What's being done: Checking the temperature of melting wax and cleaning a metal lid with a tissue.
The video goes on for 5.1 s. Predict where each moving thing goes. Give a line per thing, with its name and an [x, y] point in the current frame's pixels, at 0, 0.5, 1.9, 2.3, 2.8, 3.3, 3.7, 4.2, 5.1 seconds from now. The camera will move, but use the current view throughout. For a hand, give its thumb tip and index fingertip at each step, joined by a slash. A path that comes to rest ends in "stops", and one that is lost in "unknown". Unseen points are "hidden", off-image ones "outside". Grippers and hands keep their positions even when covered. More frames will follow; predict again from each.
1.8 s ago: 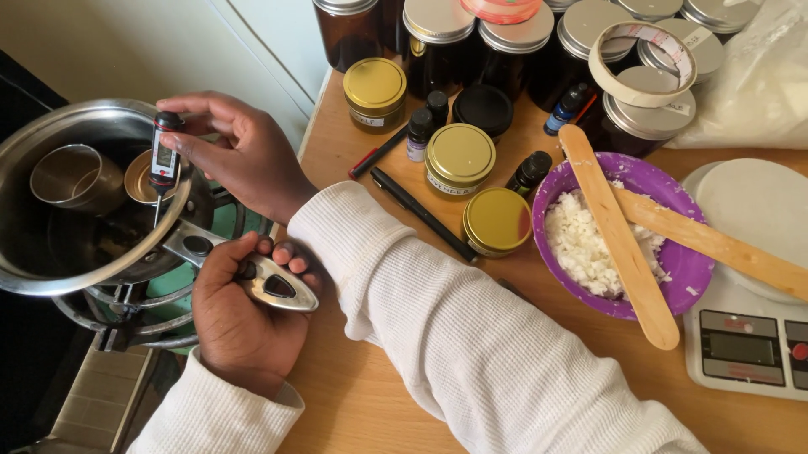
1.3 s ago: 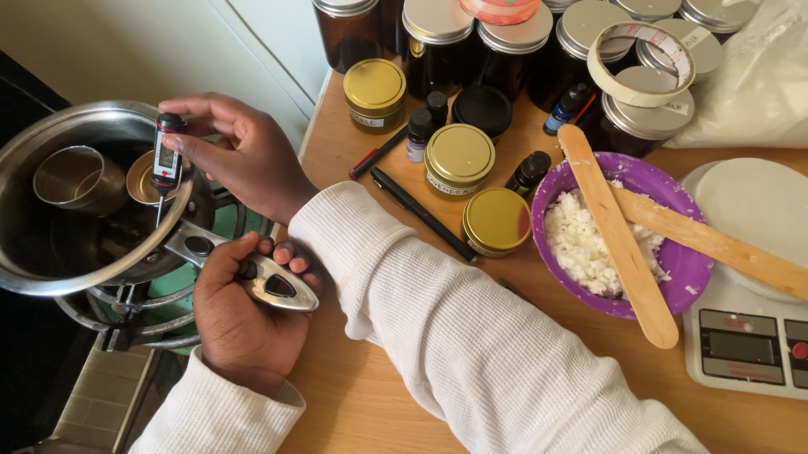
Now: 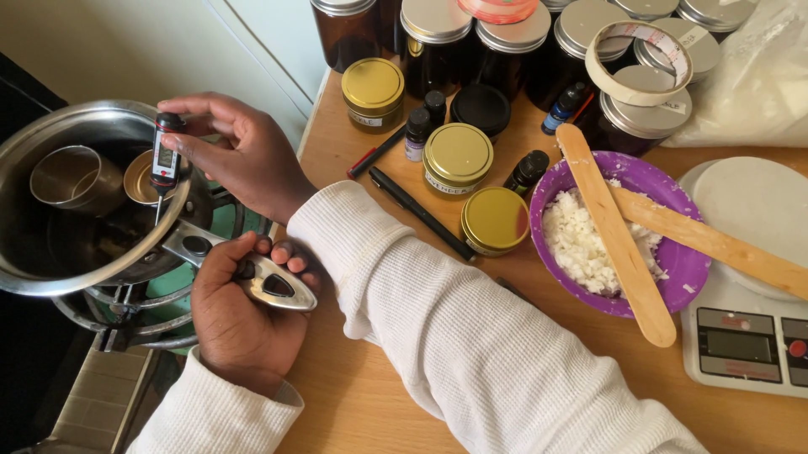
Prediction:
left hand: [253, 236]/[258, 257] [253, 235]/[258, 256] [253, 236]/[259, 256] [253, 235]/[259, 255] [254, 235]/[260, 254] [253, 236]/[259, 255] [256, 237]/[255, 248] [111, 372]/[135, 359] [214, 312]/[199, 342]

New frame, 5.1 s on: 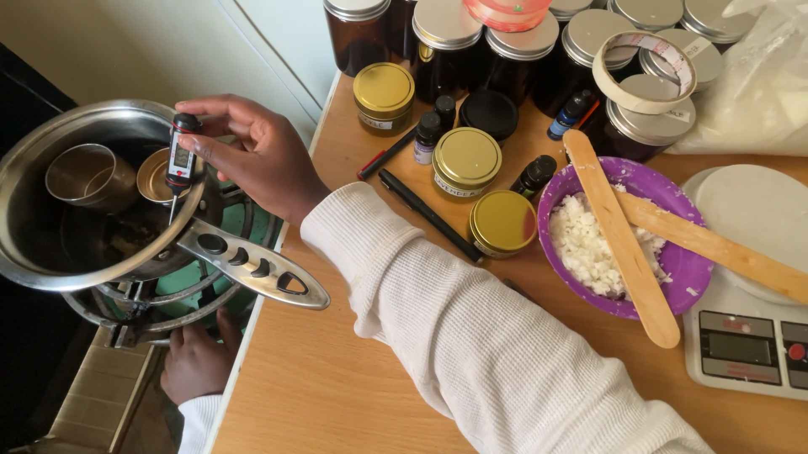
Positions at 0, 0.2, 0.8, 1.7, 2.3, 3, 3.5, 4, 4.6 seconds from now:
digital probe thermometer: [182, 161] [181, 161] [181, 143] [378, 262] [411, 267] [419, 268] stops
shallow gold metal lid: [159, 175] [159, 175] [159, 175] [159, 175] [159, 175] [159, 175] [159, 175] [171, 171] [182, 166]
small white tissue: hidden hidden hidden outside outside outside [573, 430] [558, 408] [553, 409]
left hand: [219, 310]/[204, 340] [221, 306]/[210, 349] [223, 305]/[215, 350] [155, 399]/[147, 381] [123, 449]/[111, 395] outside/[630, 448] [570, 403]/[522, 403] [220, 233]/[214, 214] [179, 192]/[173, 196]
right hand: [181, 144]/[176, 112] [182, 143]/[176, 111] [199, 124]/[198, 90] [389, 298]/[409, 272] [409, 330]/[420, 311] [577, 427]/[601, 405] [587, 396]/[578, 364] [581, 380]/[577, 362] [575, 383]/[574, 368]

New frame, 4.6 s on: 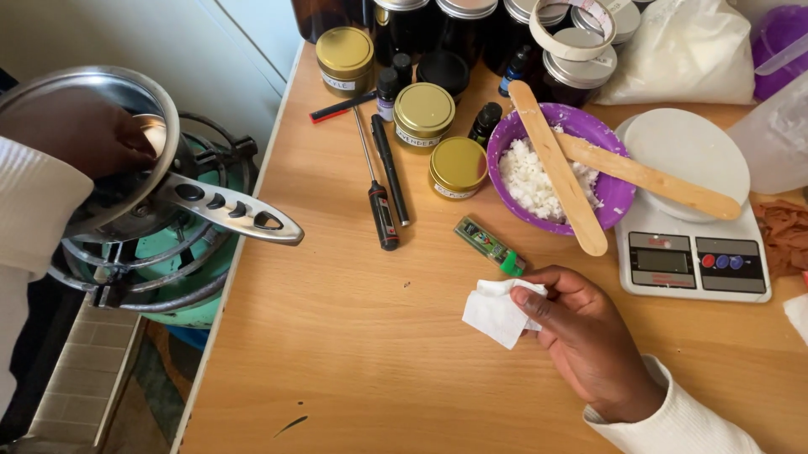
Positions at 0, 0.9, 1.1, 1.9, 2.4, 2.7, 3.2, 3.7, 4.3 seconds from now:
shallow gold metal lid: [150, 134] [122, 131] [95, 112] [178, 90] [557, 272] [520, 274] [526, 289] [512, 308] [493, 280]
small white tissue: [501, 310] [501, 309] [499, 306] [507, 304] [547, 310] [555, 297] [543, 321] [550, 343] [553, 320]
left hand: [149, 156]/[143, 161] [94, 116]/[93, 116] [58, 103]/[62, 99] [187, 69]/[134, 114] [508, 315]/[522, 293] [490, 323]/[498, 324] [538, 340]/[533, 275] [535, 350]/[515, 234] [516, 313]/[476, 208]
right hand: [523, 296]/[523, 285] [523, 294]/[524, 285] [520, 290]/[520, 281] [522, 284]/[519, 276] [541, 283]/[545, 270] [572, 250]/[524, 246] [550, 264]/[509, 257] [564, 260]/[495, 262] [607, 266]/[496, 262]

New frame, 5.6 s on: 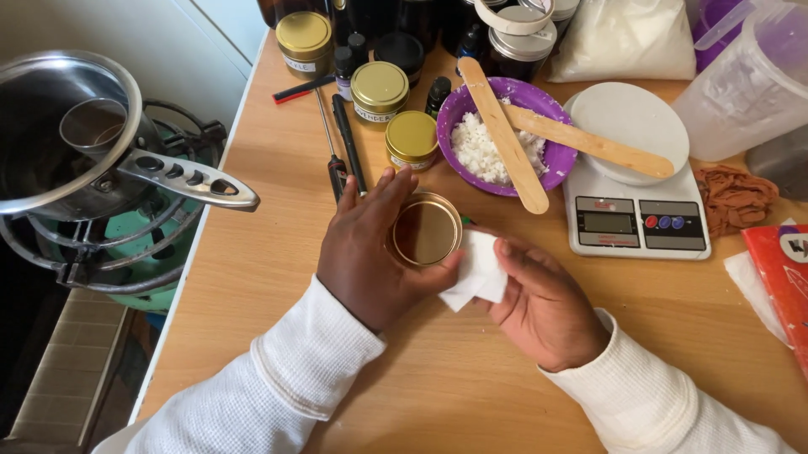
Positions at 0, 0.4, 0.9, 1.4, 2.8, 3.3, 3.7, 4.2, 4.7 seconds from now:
shallow gold metal lid: [425, 231] [460, 288] [456, 274] stops
small white tissue: [476, 270] [544, 245] [516, 256] [467, 298] [413, 301] [488, 265] [439, 240] [525, 353] [474, 265]
left hand: [460, 260]/[411, 171] [476, 331]/[482, 224] [430, 234]/[478, 209] [481, 287]/[480, 283] [670, 289]/[723, 283] [485, 296]/[457, 210] [436, 230]/[442, 252] [501, 357]/[541, 340] [457, 258]/[478, 257]
right hand: [498, 247]/[464, 235] [565, 238]/[568, 207] [555, 250]/[541, 229] [482, 272]/[457, 252] [451, 334]/[410, 306] [530, 261]/[512, 236] [481, 366]/[464, 347] [472, 383]/[471, 376] [503, 284]/[519, 259]

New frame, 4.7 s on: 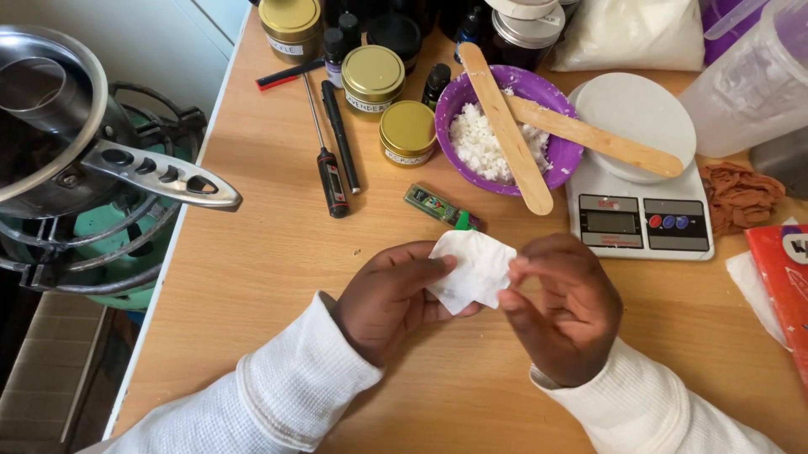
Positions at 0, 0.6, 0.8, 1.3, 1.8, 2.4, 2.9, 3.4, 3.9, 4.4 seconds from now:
small white tissue: [473, 270] [479, 276] [461, 258] [489, 248] [447, 273] [446, 278] [465, 301] [445, 279] [448, 310] [464, 292]
left hand: [455, 261]/[477, 258] [474, 277]/[490, 263] [454, 255]/[460, 230] [458, 300]/[459, 223] [459, 324]/[460, 219] [453, 310]/[452, 198] [466, 314]/[452, 204] [460, 307]/[454, 209] [467, 317]/[453, 209] [467, 310]/[451, 211]
right hand: [506, 292]/[523, 266] [485, 264]/[492, 270] [465, 277]/[456, 254] [489, 247]/[493, 238] [482, 298]/[448, 289] [462, 301]/[450, 271] [490, 306]/[458, 301] [471, 301]/[446, 267] [464, 312]/[443, 307] [473, 297]/[466, 294]

